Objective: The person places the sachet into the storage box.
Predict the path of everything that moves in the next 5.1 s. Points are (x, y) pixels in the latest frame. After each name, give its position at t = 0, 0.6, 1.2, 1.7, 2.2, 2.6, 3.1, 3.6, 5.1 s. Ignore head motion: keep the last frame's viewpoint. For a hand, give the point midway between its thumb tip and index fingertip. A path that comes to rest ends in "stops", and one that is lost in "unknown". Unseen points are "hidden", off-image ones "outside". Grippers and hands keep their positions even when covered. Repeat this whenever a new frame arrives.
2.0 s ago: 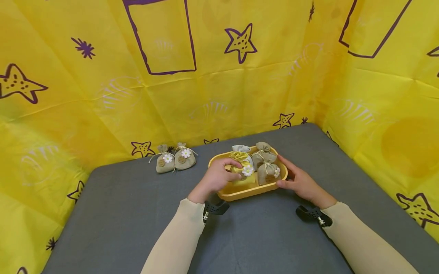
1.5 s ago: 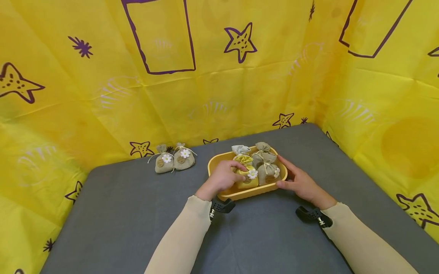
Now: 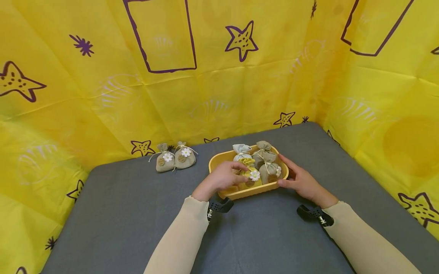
gray-brown burlap sachet with white flower: (165, 160) (165, 160) (165, 160) (165, 160) (165, 160) (165, 160) (166, 162) (166, 165) (166, 174)
left hand: (246, 178) (239, 187) (209, 205) (167, 193) (148, 175) (155, 163) (160, 163) (163, 166) (161, 172)

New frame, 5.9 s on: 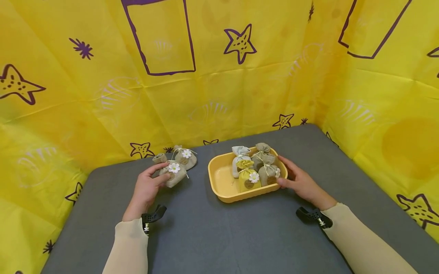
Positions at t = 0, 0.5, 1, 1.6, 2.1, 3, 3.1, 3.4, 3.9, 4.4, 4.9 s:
gray-brown burlap sachet with white flower: (171, 171) (184, 167) (201, 165) (217, 162) (223, 165) stops
left hand: (166, 169) (179, 165) (198, 163) (215, 161) (219, 163) (209, 164) (208, 164) (190, 163) (164, 166) (169, 162) (179, 160)

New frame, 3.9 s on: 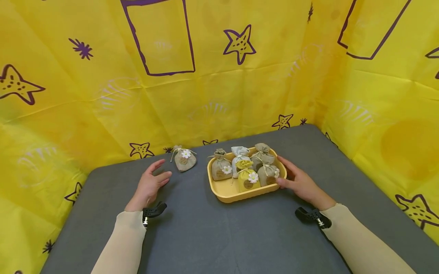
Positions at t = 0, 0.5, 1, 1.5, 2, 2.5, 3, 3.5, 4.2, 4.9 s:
beige burlap sachet with white flower: (185, 158) (185, 158) (185, 158) (191, 167) (196, 177) (189, 178) (189, 176) (190, 175) (200, 169) (219, 172)
left hand: (164, 166) (168, 162) (179, 160) (187, 171) (192, 177) (183, 175) (186, 171) (187, 173) (196, 167) (218, 171)

